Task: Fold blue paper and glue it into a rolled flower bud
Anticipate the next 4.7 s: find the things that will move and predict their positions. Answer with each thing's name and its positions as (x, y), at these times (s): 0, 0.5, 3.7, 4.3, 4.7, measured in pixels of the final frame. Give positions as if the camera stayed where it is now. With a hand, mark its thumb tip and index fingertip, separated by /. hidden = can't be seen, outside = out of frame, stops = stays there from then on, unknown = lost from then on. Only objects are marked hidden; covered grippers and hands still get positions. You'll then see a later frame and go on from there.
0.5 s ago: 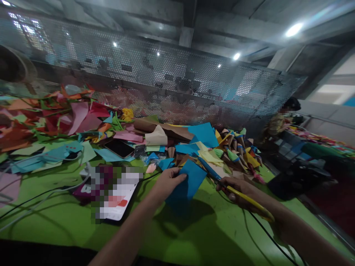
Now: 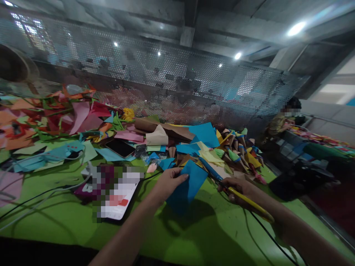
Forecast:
blue paper square: (187, 185) (189, 188) (193, 184) (190, 176) (190, 174)
left hand: (191, 175)/(189, 179) (192, 177)/(188, 182) (192, 179)/(188, 185) (189, 181)/(182, 182) (187, 176)/(184, 180)

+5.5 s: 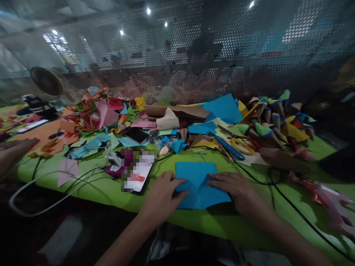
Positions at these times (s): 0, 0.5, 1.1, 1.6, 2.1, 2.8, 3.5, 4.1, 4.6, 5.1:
blue paper square: (199, 185) (199, 180) (199, 178) (200, 178) (199, 178) (200, 178) (199, 177) (197, 180) (188, 185) (192, 186)
left hand: (186, 190)/(188, 181) (186, 190)/(190, 190) (181, 179)/(181, 165) (182, 177)/(183, 171) (181, 177)/(183, 173) (184, 184)/(195, 179) (197, 207)/(199, 183) (188, 218)/(191, 188) (175, 219)/(182, 195) (182, 190)/(184, 167)
right hand: (232, 190)/(206, 183) (228, 191)/(213, 188) (218, 183)/(210, 170) (217, 183)/(209, 176) (218, 181)/(210, 174) (216, 183)/(209, 175) (214, 208)/(202, 189) (202, 171)/(198, 158) (257, 250)/(241, 211) (309, 258)/(292, 233)

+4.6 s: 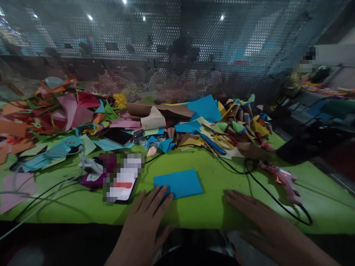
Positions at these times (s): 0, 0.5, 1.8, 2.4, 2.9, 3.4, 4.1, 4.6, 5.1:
blue paper square: (179, 184) (184, 184) (194, 184) (191, 188) (196, 196) (201, 195) (196, 182) (197, 182) (200, 184)
left hand: (169, 221)/(175, 195) (174, 190)/(174, 166) (170, 194)/(183, 192) (169, 205)/(181, 201) (191, 238)/(192, 200) (171, 200)/(181, 194) (173, 185)/(182, 177) (202, 223)/(201, 187) (198, 220)/(201, 192)
right hand: (242, 232)/(229, 201) (281, 229)/(268, 211) (222, 197)/(214, 200) (221, 198)/(203, 185) (226, 199)/(210, 197) (231, 197)/(217, 194) (217, 187)/(209, 178) (218, 187)/(210, 178) (232, 212)/(219, 198)

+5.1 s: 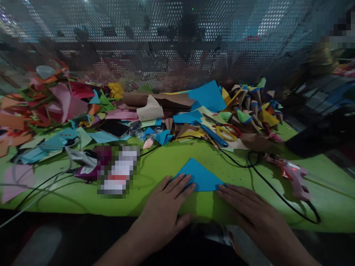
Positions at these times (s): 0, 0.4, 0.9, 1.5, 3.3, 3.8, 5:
blue paper square: (196, 177) (192, 178) (187, 173) (195, 177) (202, 133) (207, 138) (203, 135)
left hand: (193, 213)/(197, 185) (173, 190)/(177, 167) (173, 194)/(184, 188) (176, 203)/(182, 191) (187, 134)/(188, 138) (187, 139)/(191, 139) (190, 141)/(192, 129)
right hand: (230, 206)/(217, 192) (223, 198)/(214, 188) (216, 176)/(205, 160) (231, 189)/(215, 184) (207, 131)/(204, 135) (199, 136)/(201, 140) (194, 139)/(199, 143)

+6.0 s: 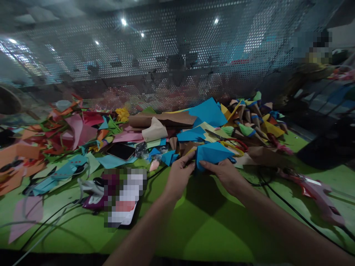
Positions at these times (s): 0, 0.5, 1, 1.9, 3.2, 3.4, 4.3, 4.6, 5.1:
blue paper square: (212, 156) (212, 155) (212, 155) (212, 155) (208, 159) (205, 162) (204, 162) (205, 158) (208, 157)
left hand: (199, 163)/(199, 150) (200, 164)/(199, 150) (200, 162)/(200, 152) (202, 162)/(201, 154) (194, 162)/(197, 153) (193, 157)/(194, 157) (187, 158)/(189, 159) (188, 156)/(190, 155) (195, 159)/(196, 151)
right hand: (200, 161)/(207, 165) (200, 160)/(209, 165) (201, 161)/(205, 163) (200, 160)/(206, 165) (207, 155)/(206, 154) (205, 156)/(204, 155) (202, 161)/(199, 159) (200, 162)/(197, 157) (201, 159)/(198, 153)

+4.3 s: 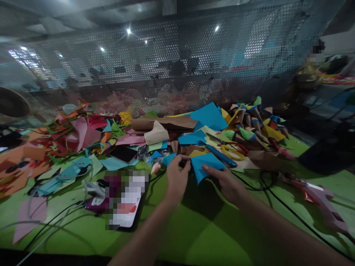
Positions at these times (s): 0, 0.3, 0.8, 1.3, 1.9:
left hand: (188, 161)/(191, 162) (189, 160)/(191, 159) (196, 162)/(197, 154) (197, 164)/(197, 153) (198, 165)/(197, 154)

